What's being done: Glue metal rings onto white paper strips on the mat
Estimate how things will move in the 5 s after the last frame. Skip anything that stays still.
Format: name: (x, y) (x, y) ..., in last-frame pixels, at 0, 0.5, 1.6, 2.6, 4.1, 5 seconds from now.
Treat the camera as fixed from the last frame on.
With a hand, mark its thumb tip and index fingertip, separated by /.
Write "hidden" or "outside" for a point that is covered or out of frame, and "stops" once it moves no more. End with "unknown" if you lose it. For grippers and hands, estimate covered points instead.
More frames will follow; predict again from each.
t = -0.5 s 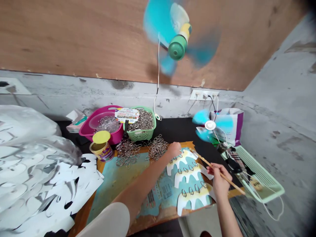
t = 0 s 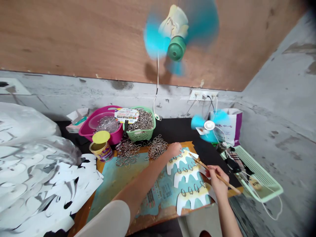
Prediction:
wooden glue brush: (215, 174) (215, 174) (219, 175) (252, 183) (138, 151) (159, 165)
left hand: (183, 152)/(182, 149) (184, 151)/(182, 150) (177, 148)/(177, 146) (177, 154)/(180, 150) (101, 186)/(103, 178) (125, 229)/(132, 220)
right hand: (210, 168)/(208, 168) (209, 168)/(208, 169) (215, 169)/(215, 168) (246, 176)/(245, 180) (149, 141)/(147, 146) (165, 162)/(163, 162)

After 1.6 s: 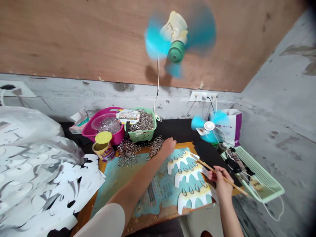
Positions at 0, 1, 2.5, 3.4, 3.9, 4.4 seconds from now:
wooden glue brush: (219, 174) (251, 181) (140, 151) (160, 164) (147, 169) (152, 170)
white notched paper strip: hidden hidden hidden (127, 190) (130, 197) (128, 195)
left hand: (177, 148)/(177, 146) (177, 153)/(180, 149) (104, 185)/(105, 177) (127, 227)/(134, 218) (121, 191)/(123, 178) (121, 188)/(124, 173)
right hand: (215, 168)/(215, 167) (246, 175)/(244, 178) (151, 141)/(148, 146) (166, 161)/(164, 162) (142, 166)/(142, 168) (147, 166)/(147, 169)

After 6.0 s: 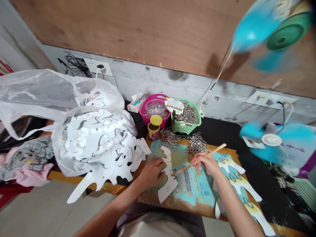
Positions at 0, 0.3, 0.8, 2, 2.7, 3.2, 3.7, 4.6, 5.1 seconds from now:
wooden glue brush: (198, 161) (196, 159) (197, 168) (210, 177) (178, 126) (185, 125) (201, 146) (199, 156) (198, 160)
left hand: (163, 172)/(167, 166) (163, 172)/(166, 166) (163, 172)/(167, 166) (161, 169)/(165, 164) (152, 137)/(146, 129) (153, 135)/(147, 126) (143, 140)/(140, 133) (165, 183)/(168, 175) (165, 184)/(168, 175)
right hand: (193, 156)/(190, 159) (192, 156)/(190, 158) (194, 164)/(191, 166) (206, 174)/(202, 169) (171, 121)/(171, 127) (183, 117)/(181, 125) (207, 139)/(204, 145) (195, 151)/(192, 156) (194, 153)/(191, 158)

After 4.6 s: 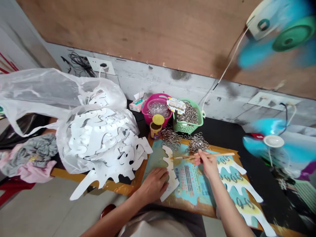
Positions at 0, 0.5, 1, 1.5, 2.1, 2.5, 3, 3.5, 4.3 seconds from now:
wooden glue brush: (201, 156) (201, 161) (199, 160) (200, 162) (203, 167) (203, 171) (215, 173) (210, 175) (210, 178)
right hand: (198, 151)/(194, 156) (197, 154)/(193, 159) (196, 155)/(194, 161) (198, 157)/(195, 164) (199, 162)/(196, 169) (200, 166)/(196, 172) (209, 166)/(205, 172) (204, 168)/(201, 176) (205, 172)/(203, 183)

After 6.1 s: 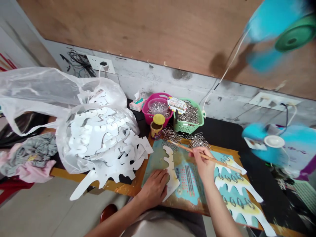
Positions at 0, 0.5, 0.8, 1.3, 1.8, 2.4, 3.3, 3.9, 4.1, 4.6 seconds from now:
wooden glue brush: (202, 155) (174, 127) (190, 130) (205, 162) (199, 159) (201, 162) (203, 161) (202, 158) (205, 158) (205, 163)
left hand: (164, 186)/(171, 175) (163, 186)/(169, 178) (163, 186)/(169, 178) (164, 186)/(170, 178) (163, 186)/(169, 177) (164, 162)/(168, 156) stops
right hand: (194, 150)/(193, 152) (166, 124)/(169, 130) (184, 124)/(186, 133) (199, 157)/(201, 164) (191, 155)/(193, 161) (191, 156)/(193, 164) (194, 156)/(195, 164) (197, 154)/(200, 162) (198, 155)/(201, 163) (199, 160)/(205, 168)

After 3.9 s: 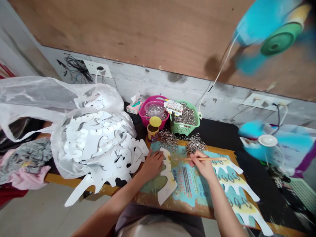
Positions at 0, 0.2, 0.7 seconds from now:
right hand: (193, 156)/(197, 163) (194, 156)/(198, 164) (196, 161)/(201, 169)

